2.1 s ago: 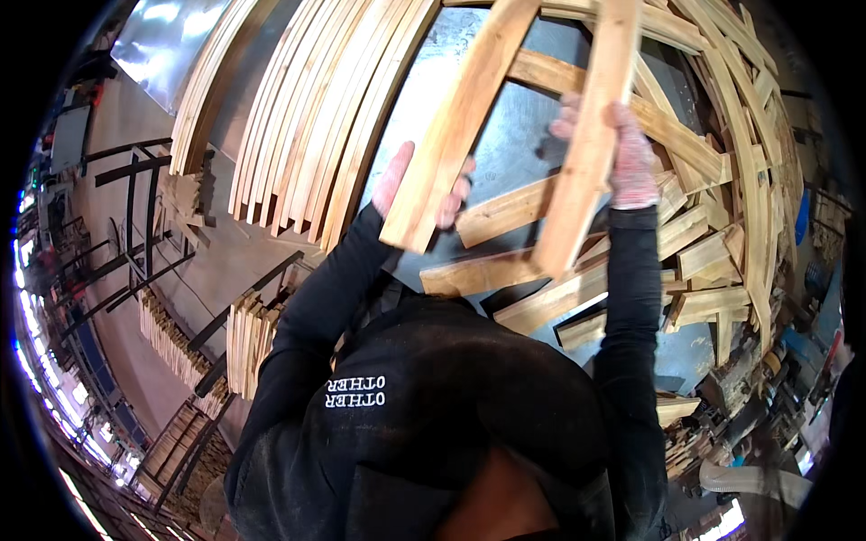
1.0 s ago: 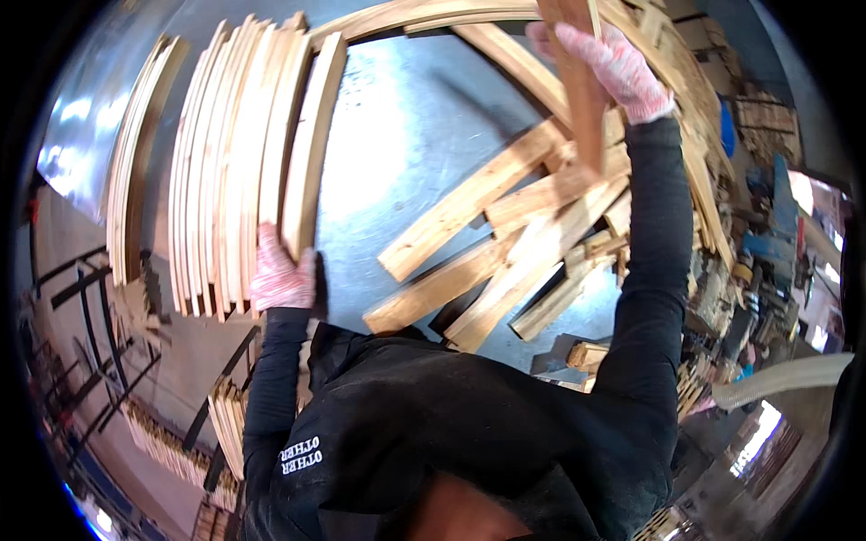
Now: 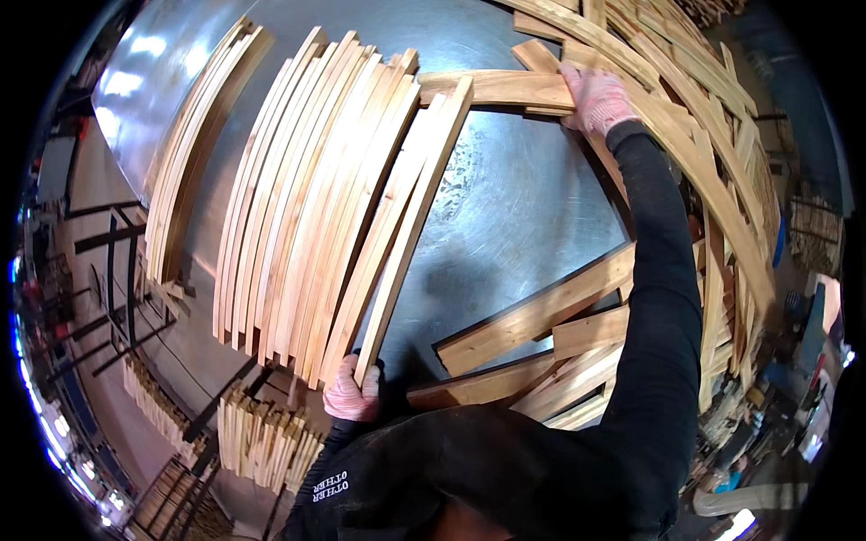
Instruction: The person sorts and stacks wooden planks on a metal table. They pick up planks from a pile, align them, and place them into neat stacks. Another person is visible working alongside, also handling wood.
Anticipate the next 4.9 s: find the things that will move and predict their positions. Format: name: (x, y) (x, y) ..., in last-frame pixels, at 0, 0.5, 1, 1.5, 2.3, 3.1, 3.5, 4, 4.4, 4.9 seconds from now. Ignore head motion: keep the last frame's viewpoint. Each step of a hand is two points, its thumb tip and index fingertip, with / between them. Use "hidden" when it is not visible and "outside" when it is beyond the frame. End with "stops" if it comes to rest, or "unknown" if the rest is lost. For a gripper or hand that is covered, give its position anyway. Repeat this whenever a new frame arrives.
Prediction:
curved wooden plank: (398, 220) (382, 250) (382, 250) (382, 250) (382, 250) (382, 250) hidden hidden hidden hidden
curved wooden plank: (417, 223) (395, 250) (395, 250) (395, 250) (395, 250) (395, 250) hidden hidden hidden hidden
curved wooden plank: (528, 89) (769, 148) (713, 335) (475, 263) (520, 219) (467, 238) (418, 241) (415, 215) (423, 228) (445, 256)
curved wooden plank: hidden (625, 284) (625, 284) (625, 284) (554, 296) (492, 272) (451, 276) (451, 226) (459, 256) (466, 291)
curved wooden plank: hidden hidden hidden hidden hidden hidden (658, 233) (669, 209) (625, 254) (480, 256)
left hand: (376, 371)/(354, 358) (359, 358)/(318, 331) (565, 363)/(552, 292) (424, 307)/(457, 311) (486, 296)/(453, 253) (471, 293)/(460, 263) (448, 280)/(443, 255) (414, 314)/(396, 278) (418, 326)/(388, 289) (439, 323)/(406, 282)

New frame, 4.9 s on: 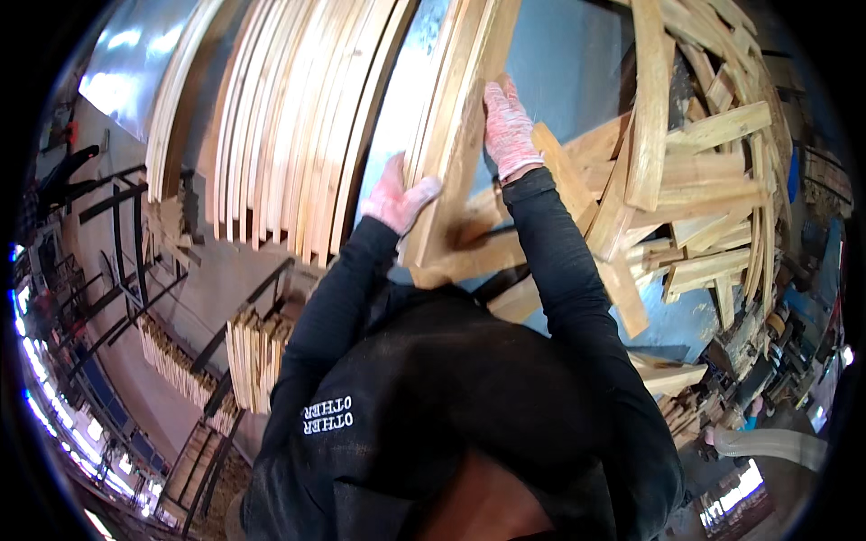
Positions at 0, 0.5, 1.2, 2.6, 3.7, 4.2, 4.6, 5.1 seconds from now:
small bundle of curved wooden planks: hidden hidden hidden (657, 381) (657, 361) (692, 336) outside outside
curved wooden plank: (436, 115) (407, 119) hidden hidden hidden hidden hidden hidden
curved wooden plank: (452, 119) (431, 126) hidden hidden hidden hidden hidden hidden
curved wooden plank: (474, 122) (454, 151) (260, 92) hidden hidden hidden hidden hidden
left hand: (436, 186)/(401, 156) (423, 161)/(425, 157) (279, 191)/(264, 160) (646, 350)/(642, 352) (619, 346)/(641, 306) (637, 350)/(688, 273) unknown
right hand: (480, 99)/(494, 76) (478, 134)/(480, 107) (369, 101)/(376, 106) (648, 377)/(632, 358) (607, 372)/(615, 358) (657, 388)/(684, 370) unknown

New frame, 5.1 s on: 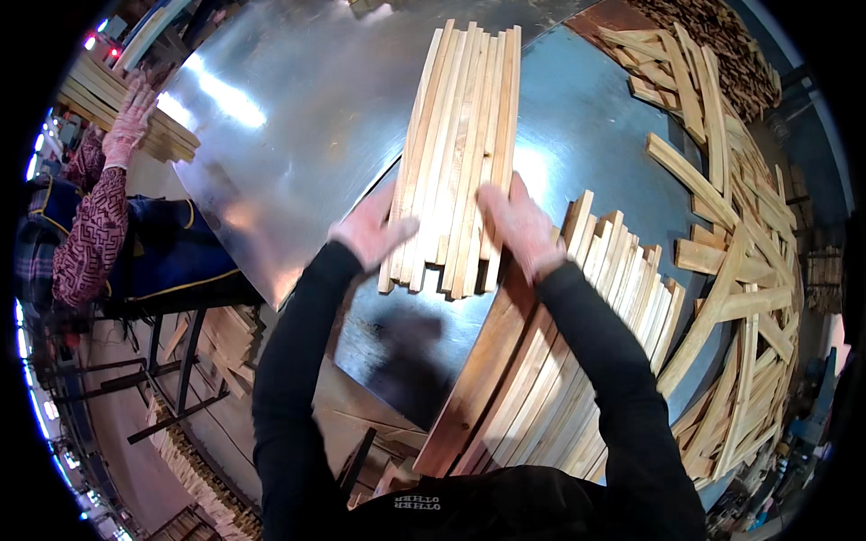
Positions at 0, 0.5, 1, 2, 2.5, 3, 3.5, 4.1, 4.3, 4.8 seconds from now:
large bundle of curved wooden planks: (568, 352) (568, 352) (568, 352) (577, 364) (566, 341) (584, 344) (687, 194) (554, 250) (515, 210) (489, 162)
small bundle of curved wooden planks: (457, 156) (468, 57) outside stops
left hand: (423, 233)/(419, 185) (410, 124)/(394, 86) (472, 317)/(454, 263) (505, 220)/(474, 178) (527, 92)/(484, 73) (558, 297)/(538, 238) (565, 39)/(566, 3) (480, 267)/(450, 228) (436, 228)/(414, 195) (400, 229)/(394, 195)
right hand: (483, 202)/(509, 188) (461, 120)/(492, 100) (652, 343)/(678, 326) (651, 361)/(669, 345) (655, 347)/(660, 335) (664, 336)/(664, 309) (810, 240)/(776, 192) (600, 305)/(625, 274) (557, 293)/(590, 262) (500, 9)/outside

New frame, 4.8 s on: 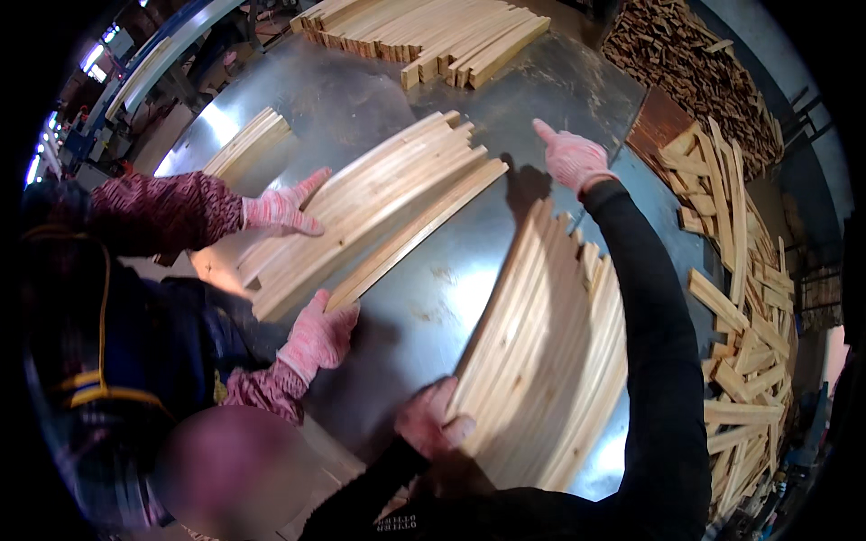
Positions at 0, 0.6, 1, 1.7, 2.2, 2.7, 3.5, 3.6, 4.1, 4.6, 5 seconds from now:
large bundle of curved wooden planks: (541, 352) (536, 279) (552, 315) (536, 345) (533, 348) (265, 225) stops
curved wooden plank: hidden hidden (518, 62) (569, 86) (599, 143) (763, 395) outside outside outside hidden hidden
left hand: (466, 421)/(451, 382) (466, 409)/(458, 388) (453, 424)/(454, 408) (432, 405)/(439, 392) (432, 408)/(438, 393) (451, 387)/(444, 367) outside/(668, 534) (669, 526)/(681, 514) (660, 469)/(657, 453) (656, 490)/(658, 477) (645, 453)/(627, 441)
right hand: (552, 148)/(539, 120) (469, 77)/(460, 68) (515, 81)/(514, 76) (639, 166)/(659, 157) (612, 152)/(626, 141) (818, 418)/(825, 404) outside outside outside outside (711, 520)/(723, 506)

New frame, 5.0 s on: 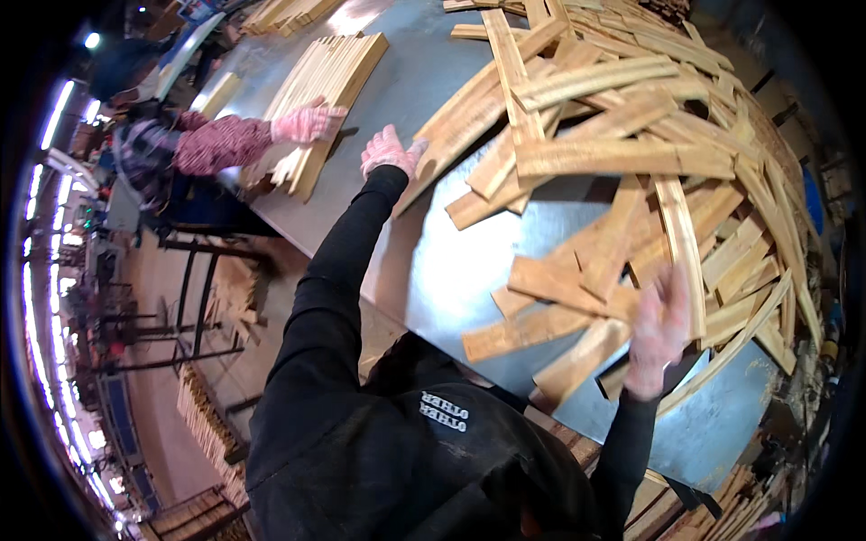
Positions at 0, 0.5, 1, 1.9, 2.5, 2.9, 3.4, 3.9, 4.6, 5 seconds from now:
curved wooden plank: (453, 128) (485, 120) (409, 152) (378, 145) (341, 129) (338, 119) (309, 86) (297, 14) hidden hidden
curved wooden plank: hidden hidden hidden hidden hidden hidden (607, 101) (545, 92) (454, 143) (408, 164)
left hand: (426, 144)/(389, 127) (483, 148)/(481, 149) (395, 162)/(427, 172) (393, 173)/(417, 177) (340, 208)/(345, 200) (317, 203)/(306, 205) (288, 156)/(285, 167) (361, 51)/(360, 47) (421, 163)/(430, 174) (420, 172)/(432, 176)
right hand: (649, 289)/(670, 262) (531, 120)/(573, 109) (482, 223)/(521, 178) (411, 204)/(442, 194) (475, 142)/(501, 129) (555, 111)/(574, 91) (641, 109)/(642, 93) (578, 122)/(595, 88) (536, 184)/(566, 145) (434, 234)/(479, 201)

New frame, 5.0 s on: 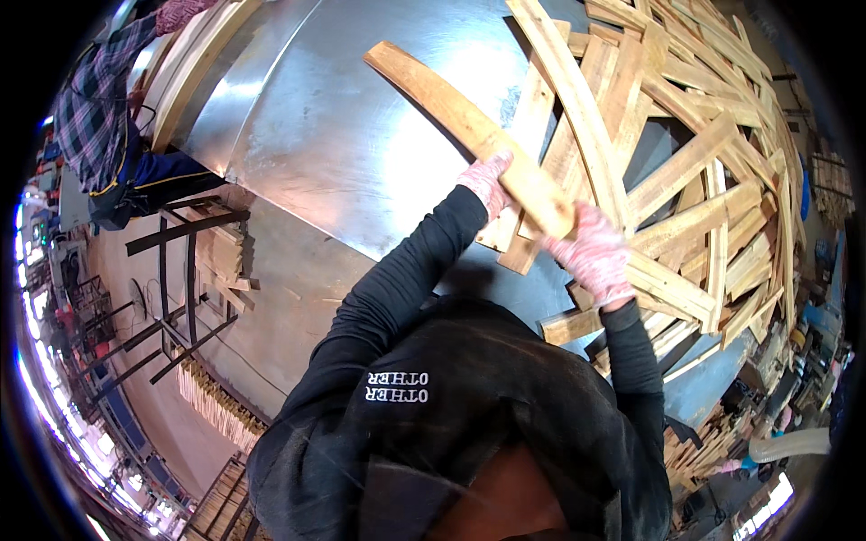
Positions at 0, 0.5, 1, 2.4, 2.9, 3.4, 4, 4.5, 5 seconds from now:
curved wooden plank: (474, 128) (516, 105) (570, 48) (648, 409) hidden hidden hidden hidden hidden
curved wooden plank: (533, 115) (533, 115) (533, 115) hidden (592, 156) (481, 166) (467, 129) (452, 133) (420, 122)
curved wooden plank: (579, 108) (579, 108) (579, 108) hidden hidden (610, 136) (534, 125) (526, 112) (495, 125)
left hand: (505, 151)/(509, 150) (521, 213)/(533, 204) (490, 167)/(514, 173) (567, 241)/(574, 208) (507, 290)/(498, 255) (446, 170)/(505, 191) (476, 177)/(476, 173) (452, 185)/(447, 178) (515, 229)/(513, 201)
right hand: (539, 243)/(577, 203) (518, 241)/(518, 220) (542, 176)/(548, 143) (637, 404)/(633, 403) (674, 419)/(677, 415) (585, 214)/(622, 175) (573, 180)/(569, 162) (508, 179)/(559, 143) (519, 187)/(537, 153)

